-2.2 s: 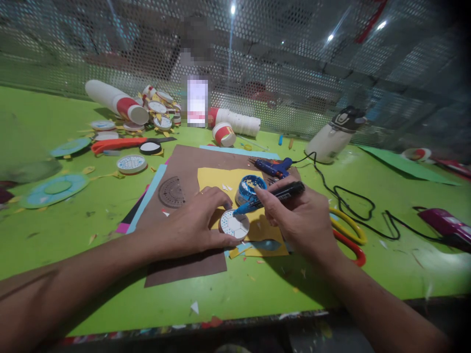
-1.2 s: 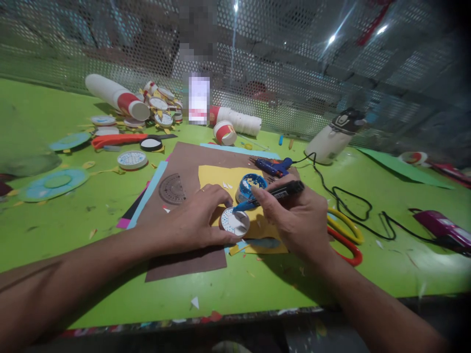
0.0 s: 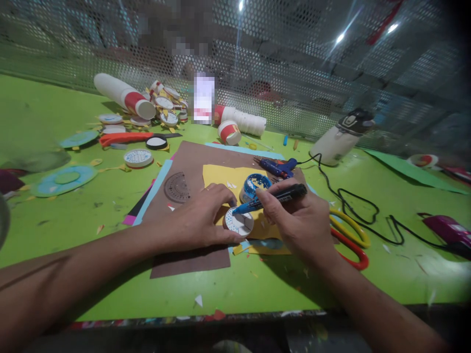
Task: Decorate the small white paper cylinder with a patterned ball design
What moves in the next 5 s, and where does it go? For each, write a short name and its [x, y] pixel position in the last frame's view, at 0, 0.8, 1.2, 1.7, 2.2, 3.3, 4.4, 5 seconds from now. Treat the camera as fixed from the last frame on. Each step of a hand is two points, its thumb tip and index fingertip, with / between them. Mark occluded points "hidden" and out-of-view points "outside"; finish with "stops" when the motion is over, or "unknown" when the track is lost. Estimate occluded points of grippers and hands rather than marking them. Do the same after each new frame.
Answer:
black marker with blue-painted tip: [271, 199] [268, 201] [284, 197] [274, 200] [274, 200] [284, 196] [274, 199] [274, 201]
right hand: [258, 192]/[266, 199] [255, 194]/[265, 204] [271, 186]/[279, 197] [262, 194]/[270, 203] [259, 193]/[266, 203] [271, 183]/[280, 197] [259, 192]/[268, 201] [256, 196]/[269, 207]

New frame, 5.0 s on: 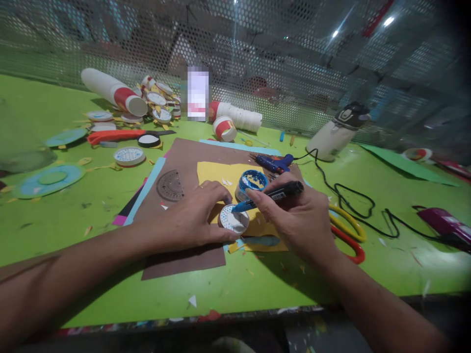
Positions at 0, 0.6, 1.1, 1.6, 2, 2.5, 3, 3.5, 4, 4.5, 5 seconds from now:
black marker with blue-painted tip: [268, 197] [291, 190] [291, 190] [283, 196] [275, 192] [265, 196] [263, 196] [262, 199] [269, 195] [267, 196] [263, 197]
right hand: [249, 192]/[263, 203] [281, 173]/[289, 187] [281, 172]/[289, 187] [270, 181]/[271, 191] [266, 190]/[264, 192] [256, 196]/[257, 202] [255, 197]/[254, 200] [252, 200]/[251, 199] [256, 197]/[258, 201] [257, 195]/[258, 205] [253, 197]/[255, 202]

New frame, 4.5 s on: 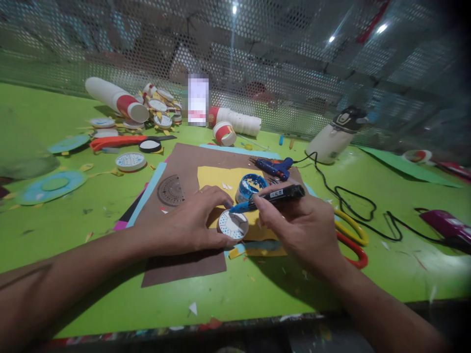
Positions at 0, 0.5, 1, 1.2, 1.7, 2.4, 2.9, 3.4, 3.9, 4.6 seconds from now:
black marker with blue-painted tip: [267, 200] [263, 201] [262, 206] [262, 209] [271, 201] [316, 179] [271, 177] [286, 169] [309, 170] [271, 194]
right hand: [257, 199]/[258, 209] [253, 201]/[255, 206] [254, 207]/[254, 207] [253, 210]/[252, 210] [260, 199]/[263, 205] [307, 169]/[306, 174] [257, 181]/[258, 180] [276, 164]/[274, 170] [314, 151]/[314, 169] [260, 190]/[261, 194]

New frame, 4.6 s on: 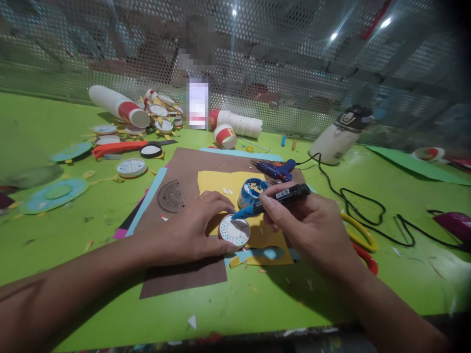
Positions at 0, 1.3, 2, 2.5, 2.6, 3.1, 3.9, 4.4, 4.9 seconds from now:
right hand: [260, 197]/[261, 201] [253, 203]/[254, 204] [260, 197]/[263, 203] [255, 200]/[258, 204] [256, 201]/[257, 205] [255, 202]/[257, 207] [261, 199]/[265, 207] [256, 202]/[261, 212] [256, 200]/[262, 213]

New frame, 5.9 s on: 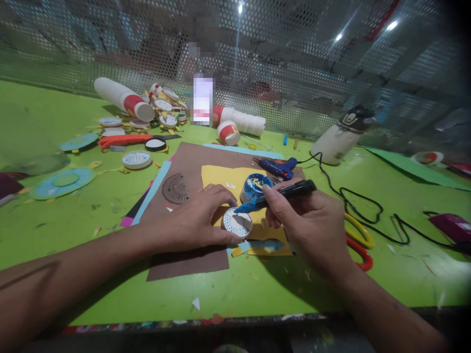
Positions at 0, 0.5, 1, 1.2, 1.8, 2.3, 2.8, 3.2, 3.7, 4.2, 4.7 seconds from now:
black marker with blue-painted tip: [275, 197] [269, 199] [266, 200] [266, 199] [274, 197] [270, 198] [266, 204] [278, 197] [273, 199] [270, 198] [288, 192]
right hand: [264, 191]/[266, 202] [257, 194]/[260, 202] [254, 197]/[260, 207] [253, 196]/[260, 207] [262, 191]/[264, 202] [257, 194]/[262, 203] [250, 201]/[262, 212] [265, 190]/[272, 210] [257, 195]/[264, 205] [254, 194]/[264, 206] [272, 183]/[276, 201]

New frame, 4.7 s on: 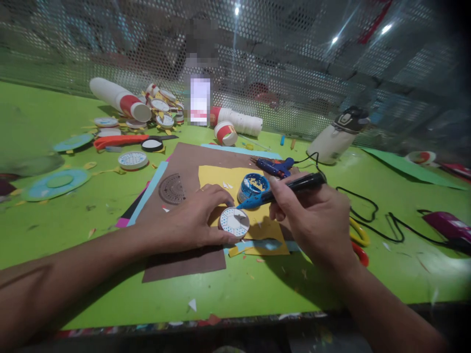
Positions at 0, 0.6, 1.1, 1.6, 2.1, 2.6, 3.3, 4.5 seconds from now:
black marker with blue-painted tip: [283, 191] [270, 198] [266, 200] [263, 205] [276, 197] [268, 200] [276, 199] [265, 200]
right hand: [267, 182]/[271, 200] [259, 192]/[262, 204] [254, 194]/[258, 203] [248, 202]/[256, 207] [262, 191]/[266, 210] [255, 196]/[261, 215] [261, 192]/[268, 209] [252, 195]/[259, 208]

